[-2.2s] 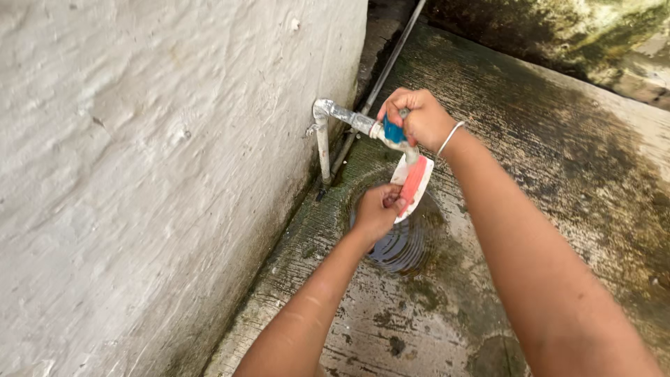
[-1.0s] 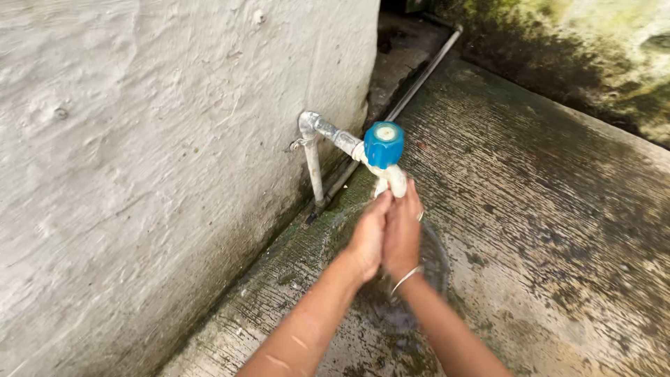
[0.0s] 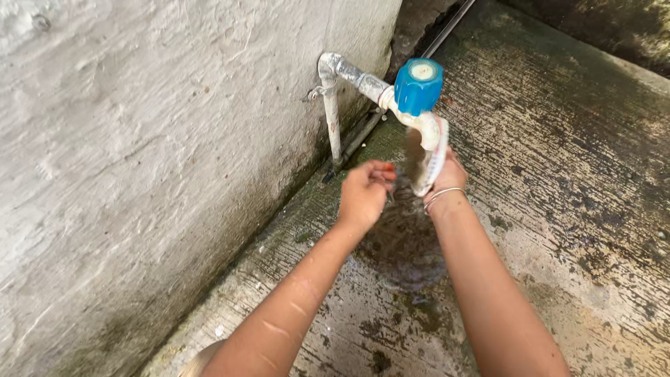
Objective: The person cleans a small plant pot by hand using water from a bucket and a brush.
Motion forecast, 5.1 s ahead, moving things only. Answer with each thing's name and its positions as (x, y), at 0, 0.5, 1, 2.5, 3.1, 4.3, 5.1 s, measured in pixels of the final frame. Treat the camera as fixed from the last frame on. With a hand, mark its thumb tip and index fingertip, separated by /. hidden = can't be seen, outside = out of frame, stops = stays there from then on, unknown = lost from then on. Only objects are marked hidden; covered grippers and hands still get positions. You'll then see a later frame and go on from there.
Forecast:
white scrub brush with pink handle: (429, 156) (409, 163) (408, 169) (409, 203) (445, 145) (450, 153) (439, 169)
left hand: (377, 181)/(392, 167) (420, 174)/(392, 154) (402, 157)/(396, 165) (419, 135)/(421, 129) (438, 150)/(431, 146) (404, 143)/(399, 153) (395, 135)/(403, 137)
right hand: (441, 136)/(430, 131) (421, 161)/(404, 159) (405, 156)/(408, 156) (425, 157)/(423, 155) (432, 131)/(440, 138) (467, 130)/(473, 128) (466, 164)/(450, 158)

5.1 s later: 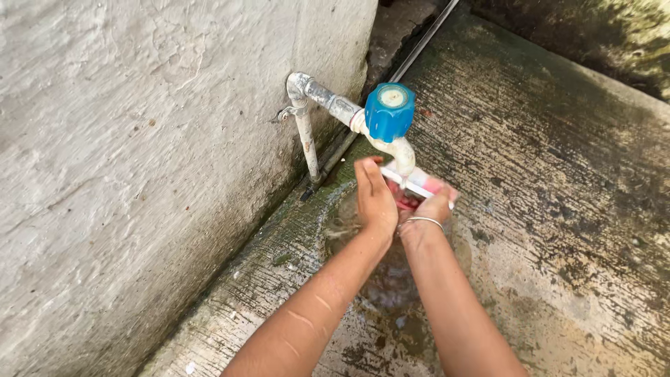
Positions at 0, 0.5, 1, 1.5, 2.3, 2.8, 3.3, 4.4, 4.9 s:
white scrub brush with pink handle: (417, 187) (421, 190) (389, 198) (390, 195) (397, 201) (395, 189) (393, 176) (402, 176) (419, 167)
left hand: (369, 158)/(378, 159) (377, 175)/(378, 187) (367, 153)/(385, 174) (371, 163)/(376, 187) (386, 161)/(387, 179) (395, 184)/(398, 179) (384, 178)/(388, 176) (389, 163)/(397, 179) (401, 192)/(392, 183)
right hand: (444, 182)/(427, 176) (428, 184)/(452, 185) (394, 181)/(401, 165) (380, 175)/(396, 160) (409, 150)/(393, 165) (401, 162)/(405, 153) (404, 158)/(392, 156) (406, 165)/(409, 157) (400, 169)/(394, 178)

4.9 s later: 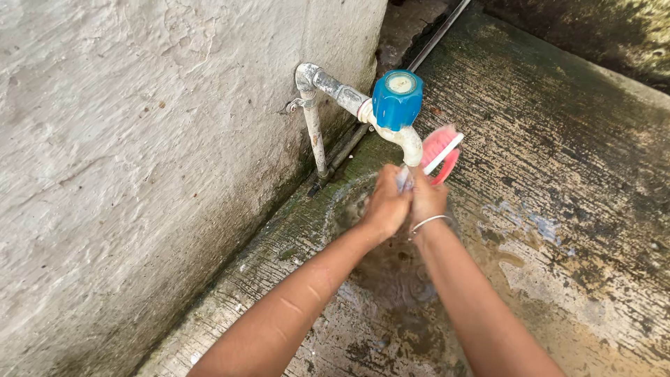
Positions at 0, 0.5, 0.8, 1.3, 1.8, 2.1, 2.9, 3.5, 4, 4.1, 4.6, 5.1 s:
white scrub brush with pink handle: (430, 160) (399, 183) (397, 169) (402, 178) (409, 166) (402, 176) (408, 183) (391, 192) (406, 190) (399, 190) (406, 191) (422, 206)
left hand: (411, 185)/(402, 176) (399, 171)/(378, 171) (397, 167)/(385, 174) (389, 146)/(398, 172) (393, 172)/(401, 177) (389, 160)/(395, 182) (408, 186)/(404, 178) (383, 163)/(402, 170) (394, 152)/(401, 159) (388, 157)/(406, 168) (375, 163)/(384, 164) (391, 166)/(396, 169)
right hand: (410, 162)/(405, 172) (410, 176)/(422, 170) (409, 163)/(418, 164) (396, 182)/(413, 151) (413, 168)/(423, 146) (404, 175)/(416, 158) (413, 186)/(420, 174) (397, 172)/(389, 165) (424, 161)/(416, 160) (423, 162)/(407, 160) (416, 181)/(399, 172) (414, 171)/(394, 175)

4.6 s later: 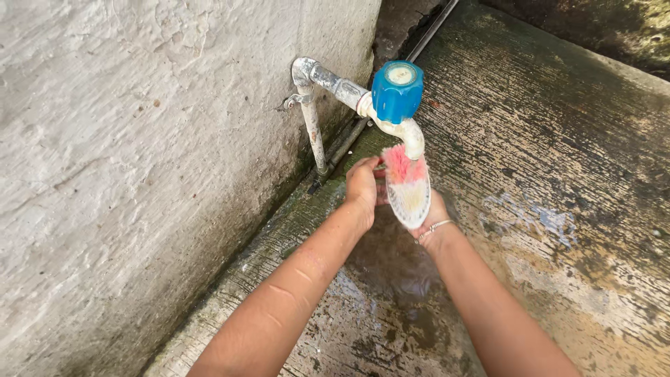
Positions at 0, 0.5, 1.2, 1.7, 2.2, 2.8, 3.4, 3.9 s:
white scrub brush with pink handle: (406, 186) (423, 201) (411, 185) (390, 164) (392, 199) (423, 179) (432, 178) (406, 204)
left hand: (374, 159)/(384, 160) (391, 162)/(396, 164) (387, 157)/(392, 152) (356, 160)/(350, 168) (393, 168)/(399, 169) (421, 174)/(428, 147) (464, 118)/(455, 86) (461, 161)/(445, 132)
right hand: (416, 176)/(398, 168) (414, 166)/(394, 170) (417, 163)/(404, 158) (394, 152)/(386, 136) (386, 149)/(385, 150) (432, 97)/(407, 65) (384, 128)/(374, 72) (364, 86)/(411, 78)

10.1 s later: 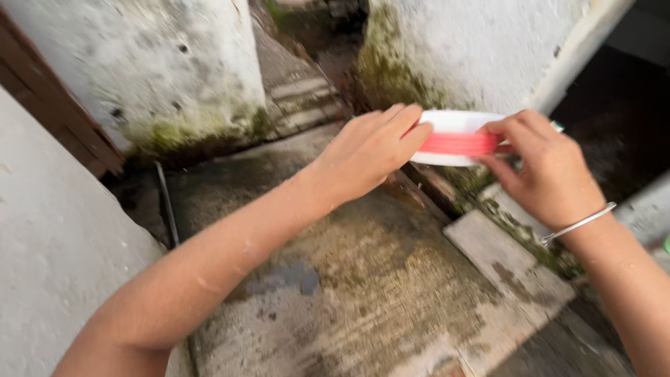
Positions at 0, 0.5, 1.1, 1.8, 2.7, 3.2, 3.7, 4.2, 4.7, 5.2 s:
white scrub brush with pink handle: (456, 139) (509, 172) (468, 196) (455, 222) (347, 266) (208, 286) (183, 247) (192, 238) (267, 260) outside
left hand: (399, 145)/(421, 127) (450, 167)/(478, 152) (421, 184)/(441, 174) (409, 210)/(432, 201) (287, 271)/(303, 262) (151, 301)/(159, 285) (131, 270)/(138, 246) (149, 263)/(157, 238) (230, 290)/(230, 267) outside
right hand: (486, 157)/(491, 133) (541, 198)/(554, 173) (489, 219)/(502, 201) (479, 247)/(490, 229) (382, 286)/(386, 263) (251, 296)/(251, 274) (229, 257)/(220, 233) (231, 245)/(223, 222) (304, 267)/(301, 246) outside

